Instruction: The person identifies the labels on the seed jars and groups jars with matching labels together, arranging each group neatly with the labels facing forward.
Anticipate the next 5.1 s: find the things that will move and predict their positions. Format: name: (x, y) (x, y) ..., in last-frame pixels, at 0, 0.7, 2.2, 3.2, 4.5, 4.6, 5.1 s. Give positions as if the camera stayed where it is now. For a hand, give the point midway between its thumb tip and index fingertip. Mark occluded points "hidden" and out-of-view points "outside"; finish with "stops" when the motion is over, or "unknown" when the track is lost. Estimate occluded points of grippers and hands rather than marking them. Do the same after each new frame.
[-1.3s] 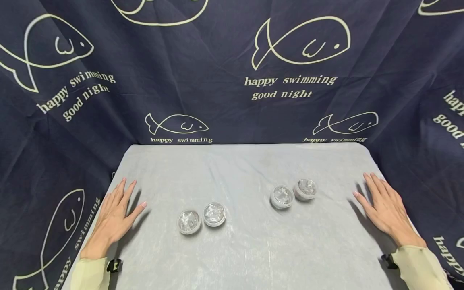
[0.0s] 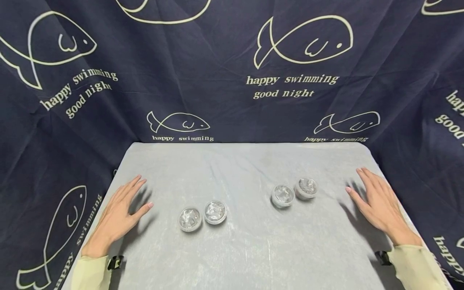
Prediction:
left hand: (152, 193) (160, 196) (183, 207) (196, 217) (195, 218) (195, 218) (191, 217)
right hand: (360, 179) (341, 178) (283, 187) (247, 203) (223, 214) (222, 214) unknown

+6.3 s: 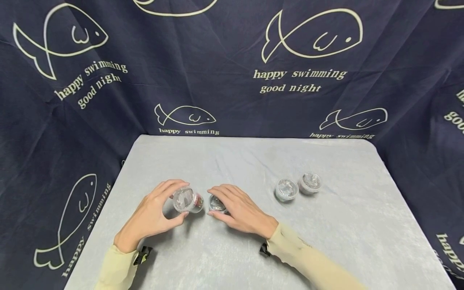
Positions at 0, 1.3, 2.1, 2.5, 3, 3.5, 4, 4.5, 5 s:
clear plastic seed jar with red label: (188, 201) (189, 197) (191, 195) (192, 192) (194, 187) stops
left hand: (191, 200) (190, 197) (192, 194) (193, 191) (194, 186) (197, 182) (196, 180) (198, 182) (197, 184)
right hand: (213, 202) (201, 202) (201, 200) (203, 196) (204, 192) stops

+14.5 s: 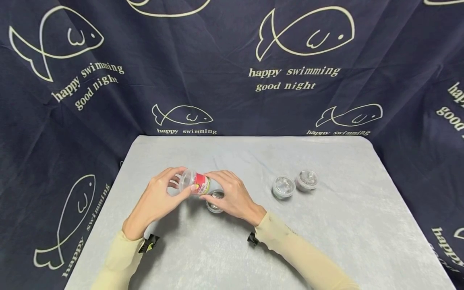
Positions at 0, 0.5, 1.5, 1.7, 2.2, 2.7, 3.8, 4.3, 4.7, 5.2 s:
clear plastic seed jar with red label: (194, 182) (194, 177) (200, 163) (200, 162) (202, 159) (207, 158) (211, 155) stops
left hand: (194, 179) (199, 173) (205, 159) (205, 158) (209, 156) (214, 155) stops
right hand: (206, 188) (208, 183) (213, 169) (212, 167) (214, 165) (217, 164) (220, 163) stops

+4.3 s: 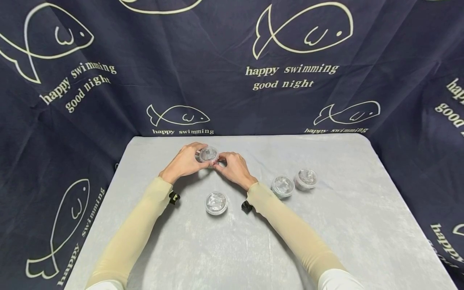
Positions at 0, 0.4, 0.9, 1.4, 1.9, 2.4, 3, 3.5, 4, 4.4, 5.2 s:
left hand: (213, 155) (215, 155) (215, 155) (215, 155) (215, 154) (215, 154) (211, 159) (213, 167) (214, 181) (216, 191) (217, 202)
right hand: (218, 163) (219, 164) (219, 163) (219, 163) (219, 163) (221, 163) (224, 166) (225, 169) (225, 174) (228, 179) (233, 187)

